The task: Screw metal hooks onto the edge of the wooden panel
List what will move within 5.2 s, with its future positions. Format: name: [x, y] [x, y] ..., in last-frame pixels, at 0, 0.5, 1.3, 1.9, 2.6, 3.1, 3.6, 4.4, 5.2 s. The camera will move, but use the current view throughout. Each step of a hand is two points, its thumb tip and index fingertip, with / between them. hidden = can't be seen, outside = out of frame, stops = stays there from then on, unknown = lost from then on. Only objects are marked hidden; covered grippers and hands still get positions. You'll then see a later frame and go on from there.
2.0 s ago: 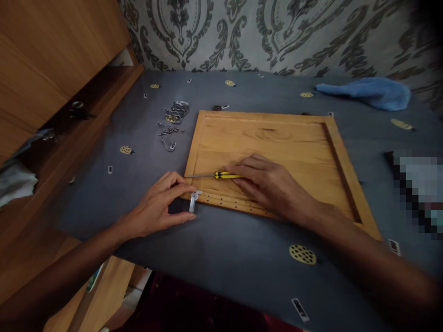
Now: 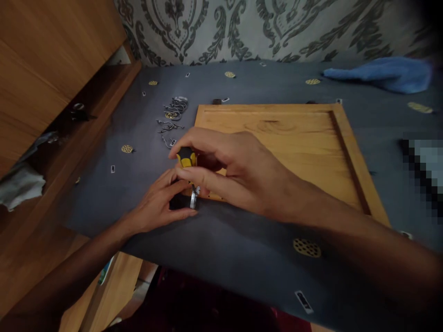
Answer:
yellow and black screwdriver: [189, 166] [187, 165] [193, 166] [195, 164] [194, 172] [199, 168] [194, 168] [195, 170] [185, 171]
left hand: [197, 212]/[198, 186] [197, 211]/[195, 190] [196, 211]/[195, 187] [197, 212]/[197, 187] [197, 212]/[198, 186] [197, 212]/[198, 186] [197, 211]/[197, 187] [196, 213]/[197, 186] [182, 174]/[193, 147]
right hand: [181, 168]/[177, 165] [177, 163]/[171, 162] [175, 166]/[196, 170] [178, 169]/[182, 164] [189, 178]/[183, 176] [188, 181]/[193, 185] [182, 180]/[187, 182] [179, 182]/[192, 185] [170, 180]/[199, 187]

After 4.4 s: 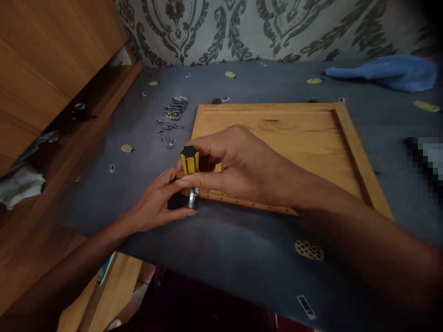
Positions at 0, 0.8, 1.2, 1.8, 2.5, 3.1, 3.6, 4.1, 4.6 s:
yellow and black screwdriver: [191, 166] [179, 166] [185, 164] [190, 160] [199, 176] [183, 162] [190, 162] [185, 163] [201, 181]
left hand: [194, 212]/[196, 186] [178, 171]/[189, 143] [190, 165]/[196, 149] [198, 160]/[208, 148] [243, 126]/[201, 160] [197, 125]/[202, 132] [212, 103]/[206, 150] [205, 111]/[215, 132] [218, 122]/[222, 162]
right hand: [176, 179]/[189, 183] [166, 178]/[197, 185] [209, 200]/[203, 194] [207, 213]/[191, 205] stops

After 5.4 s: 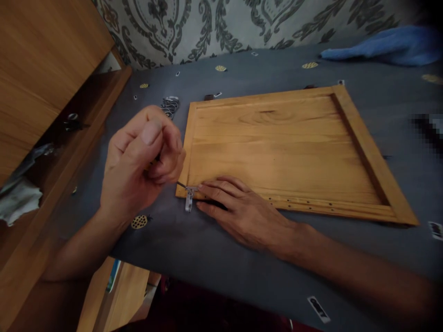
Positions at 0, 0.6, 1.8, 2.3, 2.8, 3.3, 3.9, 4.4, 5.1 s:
yellow and black screwdriver: [165, 173] [171, 171] [163, 164] [164, 164] [169, 175] [180, 180] [174, 173] hidden hidden
left hand: [173, 117]/[177, 157] [179, 120]/[181, 160] [145, 92]/[166, 129] [145, 96]/[166, 130] [180, 120]/[199, 138] [201, 107]/[209, 152] [202, 124]/[221, 157] [193, 133]/[216, 165] [194, 148]/[213, 199]

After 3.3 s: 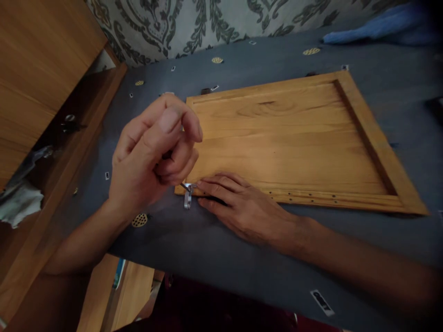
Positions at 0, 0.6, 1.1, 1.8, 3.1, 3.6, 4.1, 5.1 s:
yellow and black screwdriver: [170, 175] [161, 169] hidden hidden [172, 187] [168, 186] [163, 180] hidden
left hand: [187, 96]/[199, 144] [188, 114]/[211, 150] [179, 125]/[206, 158] [179, 139]/[204, 194] [149, 121]/[175, 154] [152, 122]/[176, 155] [126, 125]/[139, 151] unknown

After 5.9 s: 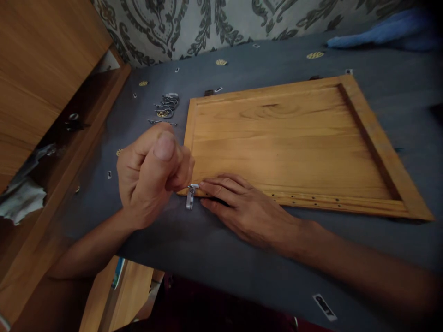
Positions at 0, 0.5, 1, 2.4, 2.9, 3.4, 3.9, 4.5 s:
yellow and black screwdriver: [180, 183] [173, 177] [173, 176] hidden hidden [143, 163] [147, 164] [180, 146]
left hand: [178, 126]/[161, 177] [152, 107]/[146, 169] [170, 115]/[154, 171] [162, 124]/[158, 179] [159, 126]/[158, 179] [122, 100]/[131, 153] [141, 106]/[142, 153] [200, 149]/[203, 143]
right hand: [209, 207]/[200, 203] [210, 207]/[199, 203] [210, 207]/[199, 203] [210, 207]/[199, 204] [210, 207]/[200, 203] [212, 207]/[199, 204] [210, 208]/[199, 205] [219, 201]/[201, 184]

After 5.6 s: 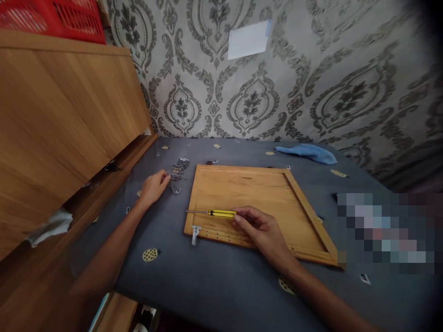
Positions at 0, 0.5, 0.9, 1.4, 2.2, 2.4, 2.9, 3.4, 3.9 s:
yellow and black screwdriver: [213, 213] [218, 210] [221, 204] [224, 195] stops
silver metal hook: [174, 188] [172, 190] [171, 188] [184, 196] [200, 214] [209, 231] [201, 225] [207, 225] [206, 230]
left hand: [174, 179]/[171, 173] [175, 185]/[174, 181] [174, 183]/[175, 182] [184, 190]/[187, 189] [202, 205]/[207, 203] [212, 220]/[217, 215] [171, 178]/[170, 173] [173, 185]/[171, 179] [195, 216]/[196, 205]
right hand: [234, 217]/[231, 214] [239, 211]/[237, 210] [244, 208]/[243, 204] [222, 220]/[214, 215] [200, 222]/[197, 224] [203, 243]/[204, 247] [199, 232]/[202, 242] [209, 236]/[209, 247] [204, 237]/[206, 253]

